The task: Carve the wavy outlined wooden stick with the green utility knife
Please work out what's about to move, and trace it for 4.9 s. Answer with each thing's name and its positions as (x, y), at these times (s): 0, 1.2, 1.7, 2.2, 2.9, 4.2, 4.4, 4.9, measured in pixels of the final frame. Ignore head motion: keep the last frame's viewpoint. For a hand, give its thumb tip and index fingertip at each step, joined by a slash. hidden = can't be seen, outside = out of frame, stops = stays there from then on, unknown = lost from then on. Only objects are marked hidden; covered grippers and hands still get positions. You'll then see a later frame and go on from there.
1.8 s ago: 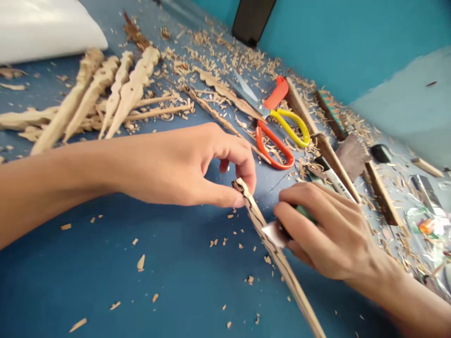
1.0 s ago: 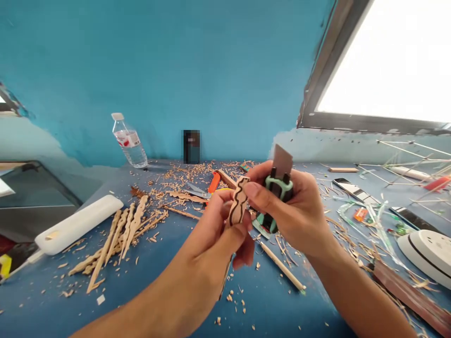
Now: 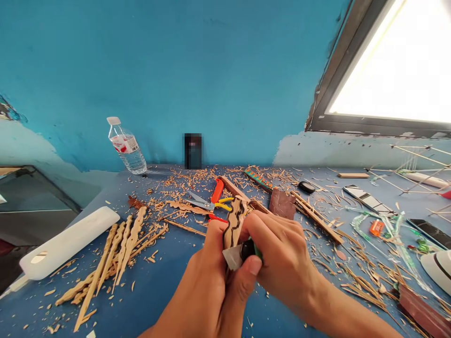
wooden stick with wavy black outline: (231, 242) (220, 224) (224, 236) (209, 244) (211, 229) (218, 223) (219, 227) (219, 235)
green utility knife: (254, 250) (239, 223) (270, 196) (245, 233) (236, 231) (248, 217) (247, 219) (255, 227)
left hand: (259, 250)/(249, 252) (239, 220)/(231, 227) (243, 215)/(226, 229) (242, 238)/(226, 225) (223, 227)/(211, 218) (232, 210)/(230, 224) (217, 222)/(220, 211) (217, 209)/(226, 220)
right hand: (242, 228)/(247, 251) (240, 205)/(238, 220) (257, 205)/(255, 194) (237, 255)/(232, 233) (227, 243)/(229, 224) (243, 224)/(233, 226) (240, 229)/(237, 232) (242, 241)/(247, 249)

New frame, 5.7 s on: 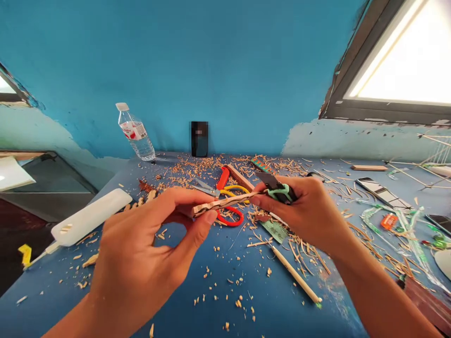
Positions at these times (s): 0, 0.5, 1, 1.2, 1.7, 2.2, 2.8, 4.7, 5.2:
wooden stick with wavy black outline: (231, 200) (218, 307) (231, 333) outside outside outside outside (213, 285) (214, 284)
green utility knife: (282, 192) (261, 277) (287, 316) outside outside outside outside outside outside
left hand: (216, 208)/(212, 206) outside/(195, 335) outside outside outside/(206, 334) outside outside (193, 333)/(191, 336) unknown
right hand: (245, 202)/(252, 203) (240, 289)/(249, 301) (255, 313)/(262, 318) (265, 332)/(269, 332) outside outside outside outside/(222, 320) outside

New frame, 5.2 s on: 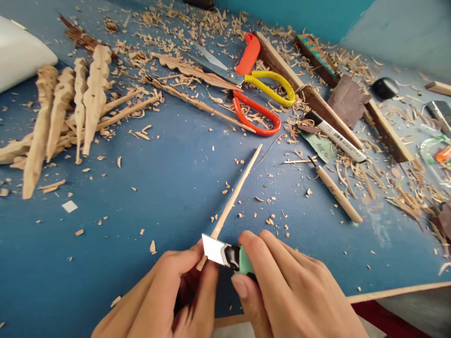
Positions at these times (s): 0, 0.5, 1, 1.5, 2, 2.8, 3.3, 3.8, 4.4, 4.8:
wooden stick with wavy black outline: (230, 201) (229, 200) (233, 203) (240, 306) hidden hidden hidden hidden hidden hidden
green utility knife: (247, 261) (238, 257) (261, 228) (425, 282) hidden hidden hidden hidden hidden hidden
right hand: (240, 270)/(240, 261) (236, 263)/(237, 269) (241, 228)/(244, 232) (405, 245)/(350, 224) unknown

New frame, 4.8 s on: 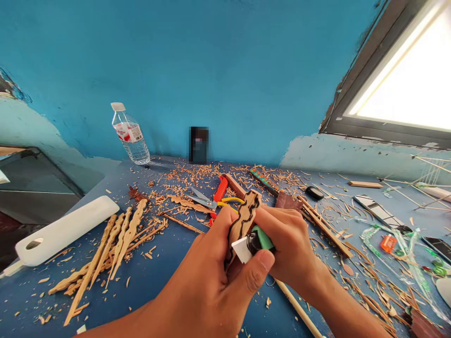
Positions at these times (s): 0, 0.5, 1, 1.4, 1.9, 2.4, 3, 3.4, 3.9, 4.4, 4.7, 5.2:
wooden stick with wavy black outline: (238, 233) (235, 227) (226, 222) (234, 222) (234, 213) (243, 198) (255, 199) (272, 191) (249, 180) (234, 179) (236, 181) (222, 172)
green utility knife: (262, 240) (256, 232) (246, 218) (261, 224) (275, 220) (276, 221) (293, 208) (294, 217) (266, 243) (252, 244) (250, 241) (248, 234)
left hand: (282, 260)/(262, 247) (271, 235)/(257, 250) (257, 212)/(243, 233) (245, 218)/(239, 231) (254, 211)/(239, 224) (238, 204)/(236, 210) (266, 240)/(248, 219) (256, 244)/(239, 252) (236, 226)/(230, 248) (257, 251)/(251, 255) (246, 238)/(245, 229) (255, 229)/(240, 238)
right hand: (248, 227)/(260, 244) (250, 220)/(253, 234) (244, 206)/(243, 216) (242, 228)/(243, 230) (251, 234)/(252, 221) (241, 234)/(241, 218) (255, 195)/(258, 184) (265, 214)/(281, 187) (262, 226)/(260, 241) (251, 225)/(252, 244) (252, 224)/(249, 237) (248, 225)/(246, 228)

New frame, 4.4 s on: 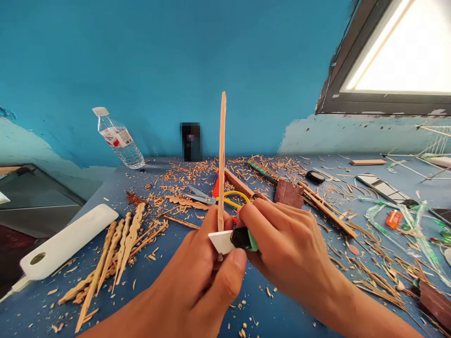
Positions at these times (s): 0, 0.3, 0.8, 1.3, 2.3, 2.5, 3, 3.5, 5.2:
wooden stick with wavy black outline: (222, 174) (226, 175) (209, 168) (220, 164) (220, 159) (248, 186) (255, 187) (166, 238) (198, 227)
green utility knife: (248, 238) (247, 234) (245, 228) (246, 235) (268, 202) (276, 205) (278, 216) hidden (265, 224)
left hand: (250, 246)/(247, 250) (239, 233)/(241, 223) (247, 223)/(235, 233) (245, 237)/(244, 228) (229, 222)/(225, 233) (240, 228)/(234, 253) (211, 189)/(208, 192) (125, 158)/(146, 170) (229, 214)/(216, 190)
right hand: (246, 219)/(247, 239) (247, 217)/(245, 230) (244, 218)/(242, 222) (242, 222)/(243, 235) (232, 203)/(242, 208) (242, 202)/(244, 195) (254, 191)/(248, 204) unknown

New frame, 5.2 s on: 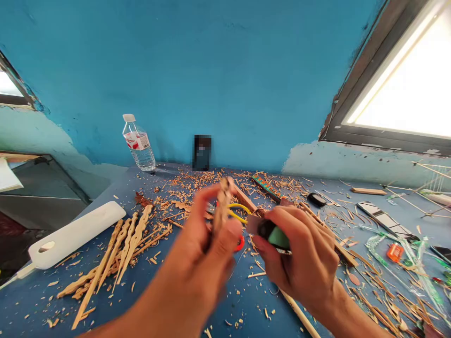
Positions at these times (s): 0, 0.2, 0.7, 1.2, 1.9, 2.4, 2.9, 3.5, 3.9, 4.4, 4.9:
wooden stick with wavy black outline: (217, 230) (194, 248) (232, 280) outside outside outside outside outside outside outside outside
green utility knife: (275, 235) (279, 223) (270, 241) (236, 316) (224, 290) (221, 292) (220, 292) (223, 292) (226, 291) (241, 304) (236, 309)
left hand: (249, 220)/(231, 200) (221, 204)/(203, 215) (250, 238)/(239, 233) (204, 302)/(206, 297) (200, 301)/(201, 304) (202, 296)/(202, 309) (204, 303)/(205, 314) (203, 304)/(208, 312) (202, 304)/(206, 310) (204, 308)/(206, 312) (205, 309)/(206, 313)
right hand: (255, 230)/(258, 215) (271, 225)/(258, 211) (231, 269)/(246, 250) outside (209, 300)/(223, 295) (206, 302)/(223, 297) (207, 305)/(224, 299) (208, 306)/(222, 297) (210, 306)/(227, 303) (238, 304)/(229, 316) (231, 305)/(225, 317)

